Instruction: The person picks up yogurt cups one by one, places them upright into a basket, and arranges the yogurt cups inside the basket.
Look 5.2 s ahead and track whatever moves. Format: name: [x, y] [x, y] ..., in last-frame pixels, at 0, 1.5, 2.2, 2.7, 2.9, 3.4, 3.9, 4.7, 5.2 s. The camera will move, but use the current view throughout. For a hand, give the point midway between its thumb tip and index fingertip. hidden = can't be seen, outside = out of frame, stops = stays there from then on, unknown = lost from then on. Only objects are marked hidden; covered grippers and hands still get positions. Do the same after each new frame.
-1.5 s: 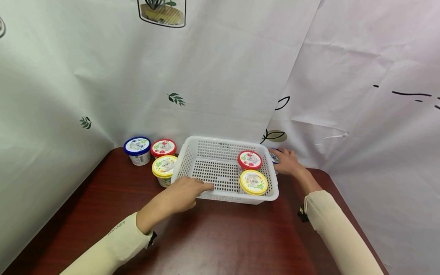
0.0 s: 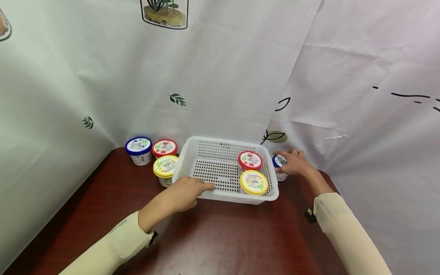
yogurt cup with blue lid: [281, 164] [284, 154] [283, 147] [279, 143] [275, 143] [266, 145] [259, 148] [244, 155] [236, 159]
right hand: [273, 163] [277, 152] [275, 144] [270, 142] [265, 143] [256, 146] [247, 149] [232, 159] [224, 163]

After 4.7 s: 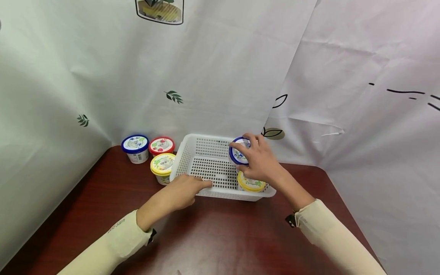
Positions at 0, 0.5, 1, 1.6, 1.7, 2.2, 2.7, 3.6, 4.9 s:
yogurt cup with blue lid: [241, 153] [234, 157] [227, 162] [222, 169] [222, 169] [222, 174] [222, 175] stops
right hand: [229, 156] [221, 160] [215, 166] [210, 173] [210, 175] stops

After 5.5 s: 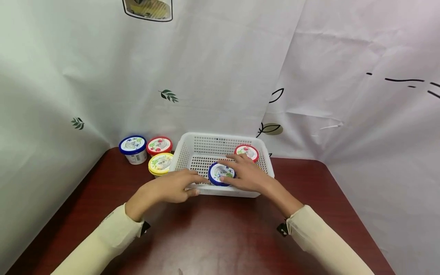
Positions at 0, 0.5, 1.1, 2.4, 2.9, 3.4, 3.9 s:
left hand: [200, 190] [197, 176] [168, 157] [168, 164] [169, 166] [168, 169] [164, 175]
right hand: [216, 171] [231, 172] [245, 183] [260, 195] stops

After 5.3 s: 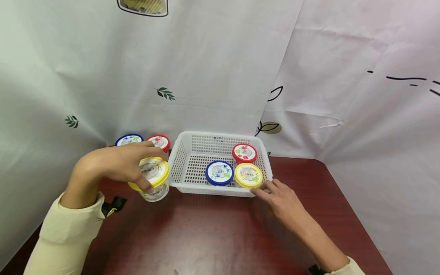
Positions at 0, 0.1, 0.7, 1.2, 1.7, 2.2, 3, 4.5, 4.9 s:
yogurt cup with yellow lid: [152, 178] [155, 175] [173, 164] [186, 162] [189, 168] [190, 170] stops
left hand: [154, 180] [157, 178] [174, 165] [187, 162] [192, 167] [194, 172] [197, 174] [176, 138] [160, 139]

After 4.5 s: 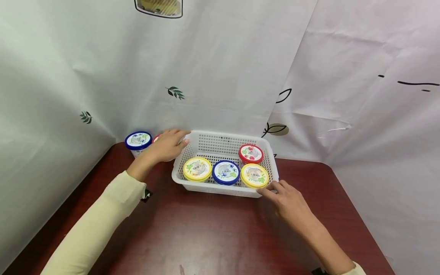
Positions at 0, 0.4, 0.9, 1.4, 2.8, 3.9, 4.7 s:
left hand: [184, 136] [169, 137] [167, 141] [168, 145] [171, 146] [171, 145] [168, 133]

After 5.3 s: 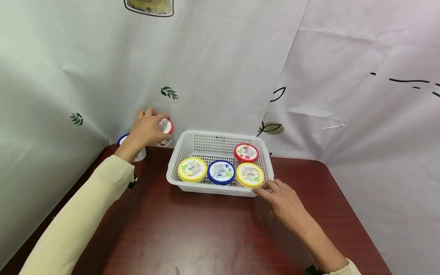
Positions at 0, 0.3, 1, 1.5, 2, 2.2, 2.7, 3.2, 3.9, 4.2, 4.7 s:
yogurt cup with red lid: [162, 131] [167, 129] [180, 125] [188, 129] [194, 131] [197, 132] [203, 136] [210, 141] [214, 146] [216, 148] [217, 150]
left hand: [165, 127] [169, 125] [183, 122] [191, 126] [198, 128] [201, 129] [207, 134] [214, 138] [220, 143] [222, 146] [223, 150]

